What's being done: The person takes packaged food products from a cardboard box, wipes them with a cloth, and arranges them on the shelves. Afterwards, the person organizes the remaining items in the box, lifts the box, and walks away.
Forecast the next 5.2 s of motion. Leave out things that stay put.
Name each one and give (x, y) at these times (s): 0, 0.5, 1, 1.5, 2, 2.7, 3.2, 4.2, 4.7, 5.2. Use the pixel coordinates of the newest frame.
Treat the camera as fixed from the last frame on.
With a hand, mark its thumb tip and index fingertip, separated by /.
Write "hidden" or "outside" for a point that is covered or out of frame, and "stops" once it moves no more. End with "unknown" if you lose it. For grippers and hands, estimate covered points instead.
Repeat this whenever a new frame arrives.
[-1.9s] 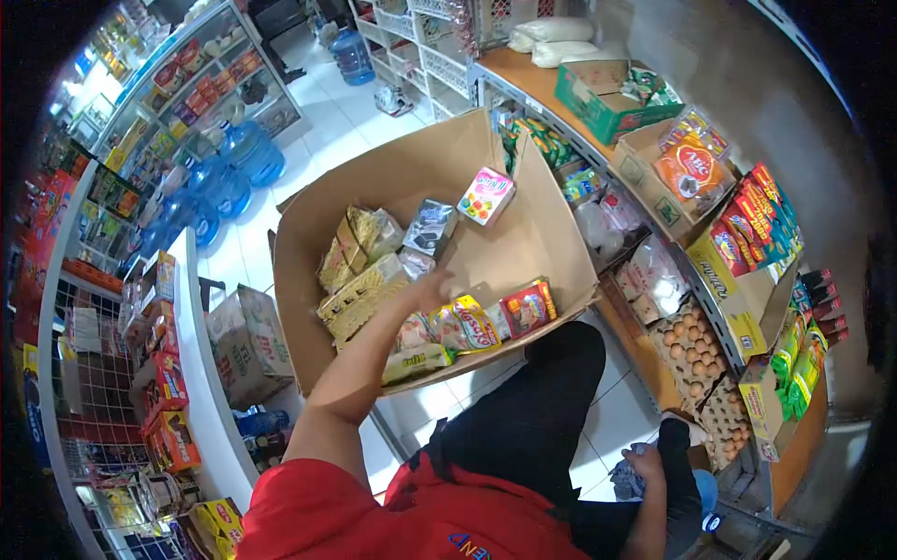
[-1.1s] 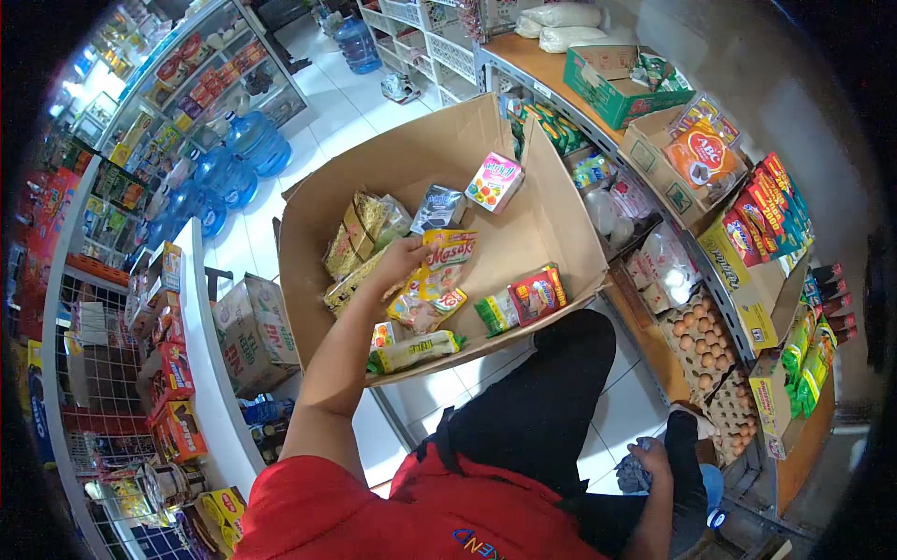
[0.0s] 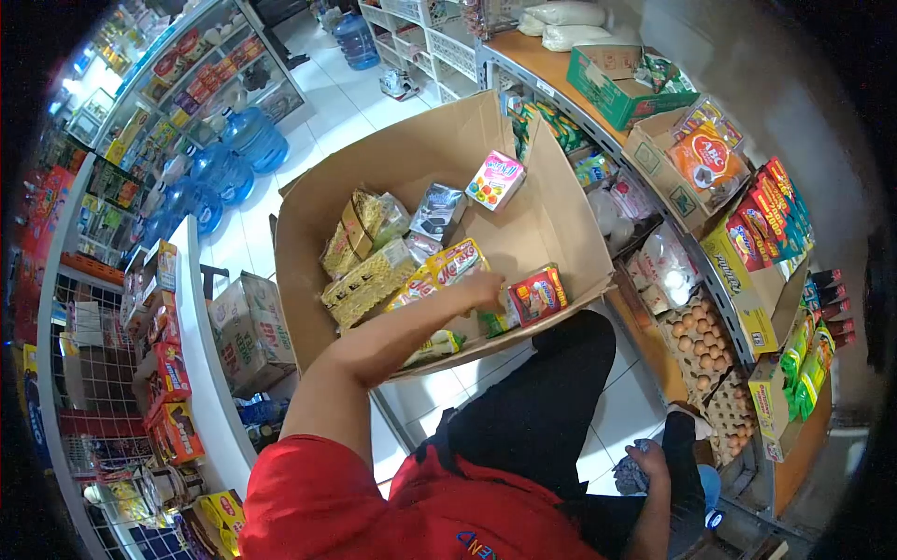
blue checkered cloth: (631, 473) (633, 468) (641, 462) (669, 443) (694, 454) (690, 481) (705, 456) (684, 417) (695, 440) (707, 448)
green and yellow vermicelli packet: (498, 318) (509, 315) (469, 286) (671, 447) (681, 458) (692, 467) (689, 461) (670, 440) (695, 388) (739, 388)
left hand: (506, 307)/(507, 284) (512, 326)/(509, 290) (437, 287)/(430, 277) (634, 448)/(643, 427) (691, 435)/(682, 431) (678, 461)/(693, 447) (689, 451)/(692, 443) (682, 389)/(682, 394) (682, 337)/(693, 343) (726, 404)/(733, 373)
right hand: (627, 449)/(637, 444) (630, 445)/(639, 439) (637, 441)/(647, 430) (702, 421)/(691, 406) (695, 438)/(699, 423) (685, 462)/(694, 450) (696, 442)/(703, 444) (658, 436)/(684, 416) (696, 432)/(708, 410) (711, 442)/(714, 430)

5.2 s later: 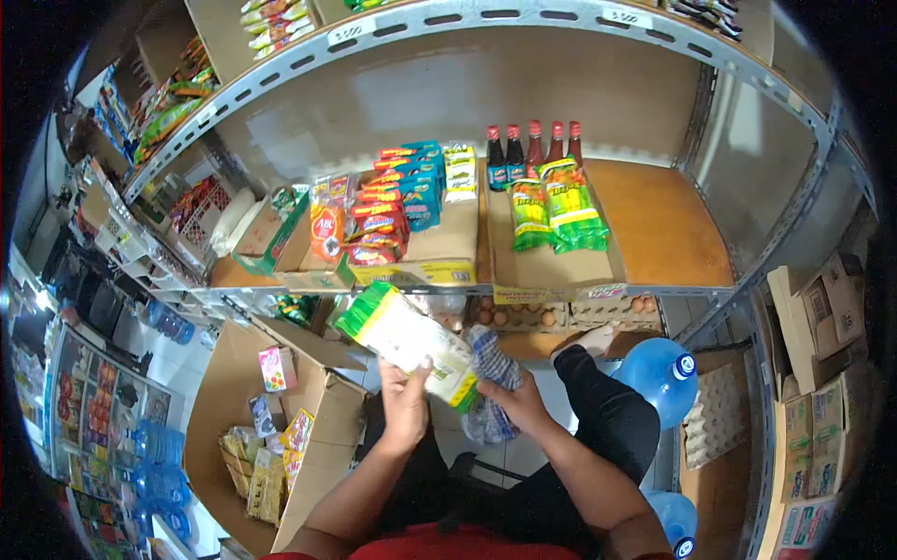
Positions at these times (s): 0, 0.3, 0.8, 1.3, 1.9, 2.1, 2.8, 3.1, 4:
blue checkered cloth: (492, 388) (518, 380) (530, 366) (524, 370) (526, 397) (521, 407) (544, 423) (549, 426) (527, 419)
green and yellow vermicelli packet: (412, 344) (468, 236) (505, 224) stops
green and yellow vermicelli packet: hidden hidden hidden hidden hidden hidden (313, 505) (313, 505) (220, 459)
left hand: (426, 362)/(410, 339) (473, 248)/(423, 194) (519, 195)/(497, 152) (517, 198)/(503, 184) (447, 413)/(455, 380) (302, 457)/(304, 436) (234, 456)/(223, 449) (281, 489)/(278, 484) (206, 459)/(221, 444)
right hand: (482, 384)/(484, 371) (513, 357)/(517, 348) (522, 354)/(525, 344) (513, 358)/(518, 347) (516, 365)/(521, 354) (509, 375)/(514, 363) (524, 401)/(539, 378) (533, 403)/(543, 383) (513, 393)/(519, 379)

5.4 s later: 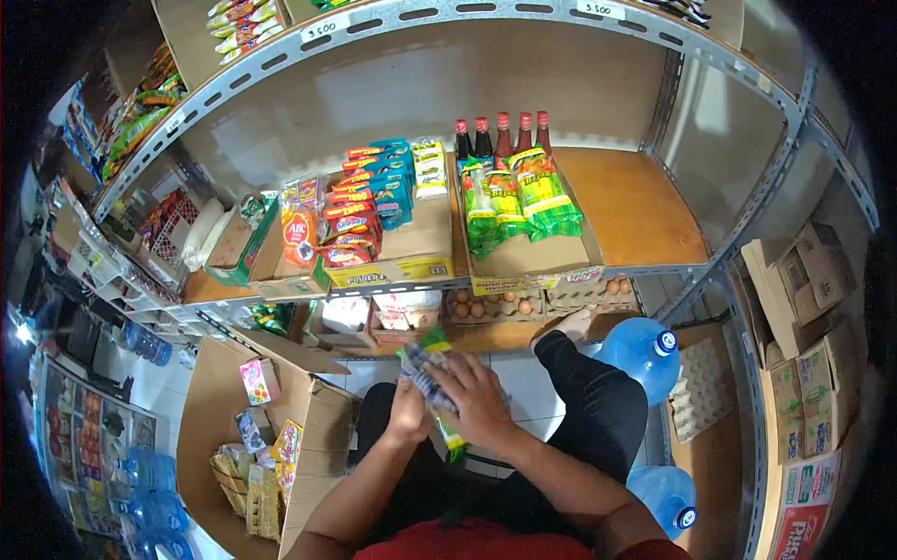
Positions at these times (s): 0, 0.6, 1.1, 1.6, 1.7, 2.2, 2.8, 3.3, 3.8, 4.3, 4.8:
blue checkered cloth: (428, 377) (470, 388) (473, 395) (488, 405) (490, 407) (505, 377) (505, 392) (505, 393) (505, 394) (516, 401) (512, 419)
green and yellow vermicelli packet: (443, 406) (414, 365) (418, 361) (336, 320) (342, 313) (503, 171) (505, 190) (503, 183) (503, 193) stops
left hand: (431, 374)/(435, 357) (373, 351)/(384, 334) (424, 375)/(423, 360) (319, 328)/(342, 310) (325, 321)/(348, 303) (490, 154)/(476, 145) (497, 189)/(485, 177) (534, 228)/(516, 186) (547, 251)/(548, 206) (515, 261)/(513, 216) (243, 428)/(238, 422)
right hand: (437, 403)/(437, 369) (470, 369)/(460, 360) (458, 391)/(463, 370) (463, 381)/(469, 369) (464, 386)/(473, 373) (495, 382)/(509, 374) (489, 391)/(501, 379) stops

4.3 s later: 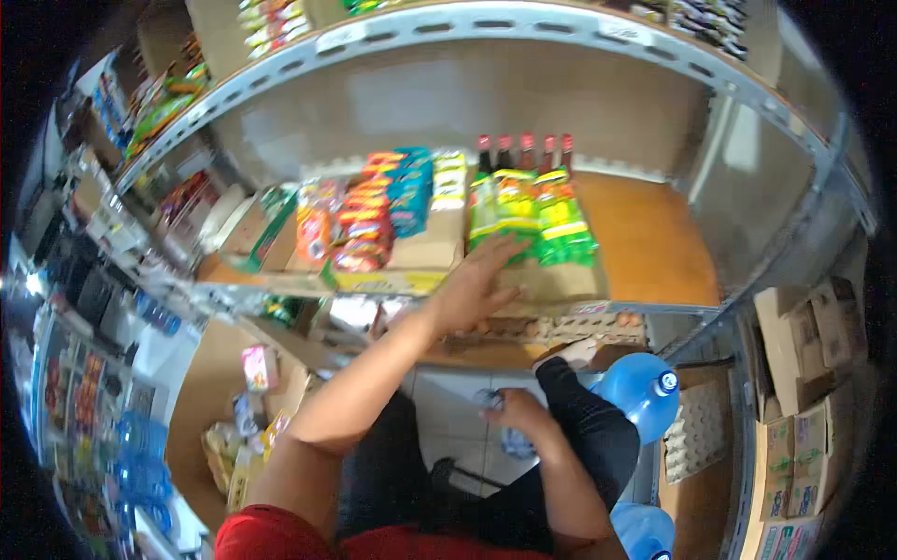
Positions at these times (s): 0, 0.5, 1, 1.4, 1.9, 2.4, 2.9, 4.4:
blue checkered cloth: (505, 424) (498, 441) (511, 451) (505, 451) (384, 406) (452, 398) (466, 371) (461, 434)
yellow Masako seasoning packet: (278, 433) (278, 433) (298, 433) (247, 423) (322, 404) (390, 422) (426, 420) (391, 397)
left hand: (516, 289)/(520, 243) (236, 412)/(232, 405) (281, 442)/(281, 444) (236, 434)/(243, 429) (288, 409)/(299, 391) (348, 400)/(364, 396) (392, 409)/(422, 407) (366, 390)/(377, 385)
right hand: (482, 414)/(497, 398) (480, 415)/(492, 402) (493, 428)/(511, 417) (487, 426)/(505, 414) (388, 418)/(391, 390) (435, 405)/(445, 367) (461, 373)/(463, 370) (439, 429)/(442, 411)

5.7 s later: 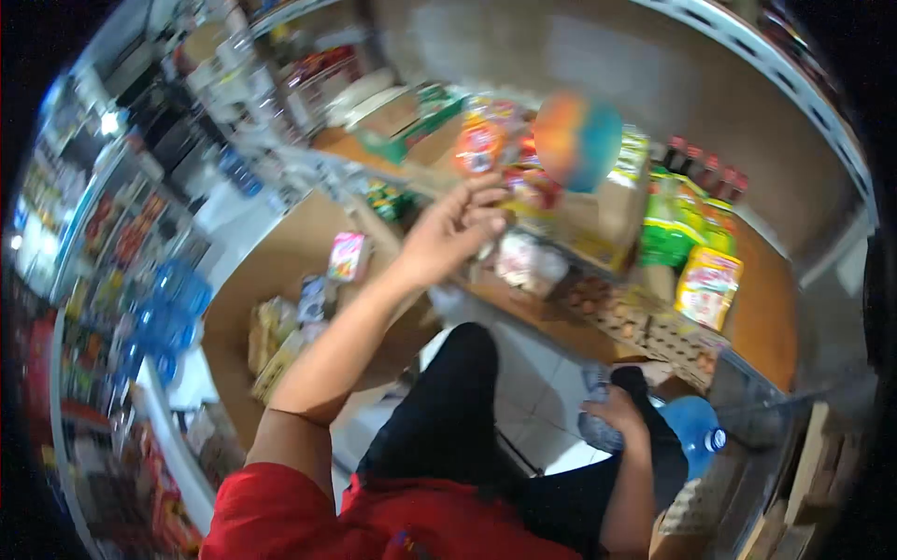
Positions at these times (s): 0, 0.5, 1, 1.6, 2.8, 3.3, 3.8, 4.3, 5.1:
blue checkered cloth: (600, 410) (580, 431) (577, 434) (582, 378) (641, 384) (610, 420) (612, 372) (618, 375) (602, 375)
yellow Masako seasoning packet: (327, 369) (327, 369) (325, 372) (342, 273) (600, 361) (614, 338) (685, 234) (665, 261) (670, 263)
left hand: (496, 227)/(496, 183) (328, 345)/(334, 333) (319, 356)/(313, 352) (313, 269)/(333, 263) (583, 324)/(590, 331) (608, 292)/(615, 292) (682, 202)/(682, 203) (670, 243)/(671, 228) (663, 311)/(673, 302)
right hand: (583, 408)/(598, 400) (570, 418)/(585, 414) (566, 423)/(582, 416) (589, 364)/(592, 355) (639, 359)/(641, 343) (606, 411)/(602, 361) (596, 372)/(605, 343) (596, 380)/(606, 355) (583, 383)/(595, 369)

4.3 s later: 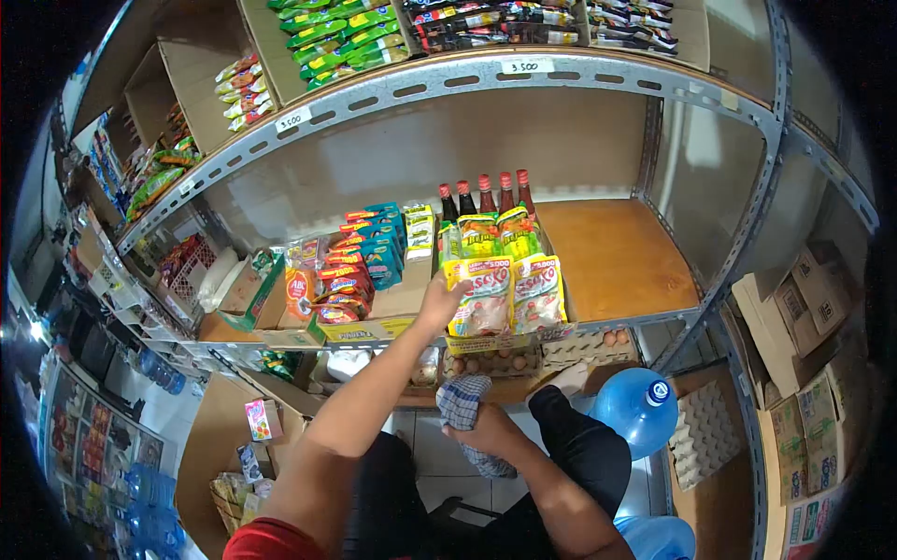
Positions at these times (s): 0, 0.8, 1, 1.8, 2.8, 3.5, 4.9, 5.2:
blue checkered cloth: (469, 417) (474, 421) (472, 421) (481, 425) (511, 471) (512, 470) (506, 463) (511, 468)
yellow Masako seasoning packet: (479, 297) (478, 298) (477, 298) (473, 278) (480, 268) stops
clear pack of yellow dried noodles: (254, 526) (254, 526) (254, 526) (254, 526) (254, 526) (253, 517) (303, 508) (301, 505)
left hand: (467, 283)/(464, 269) (487, 342)/(491, 329) (482, 339)/(487, 327) (472, 321)/(473, 311) (249, 508)/(243, 501) (253, 522)/(238, 513) (298, 509)/(296, 498) (236, 500)/(213, 497)
right hand: (446, 432)/(452, 407) (458, 437)/(467, 419) (458, 438)/(467, 418) (466, 437)/(473, 419) (497, 468)/(498, 455) (501, 469)/(506, 453) (496, 461)/(495, 447) (500, 469)/(503, 451)

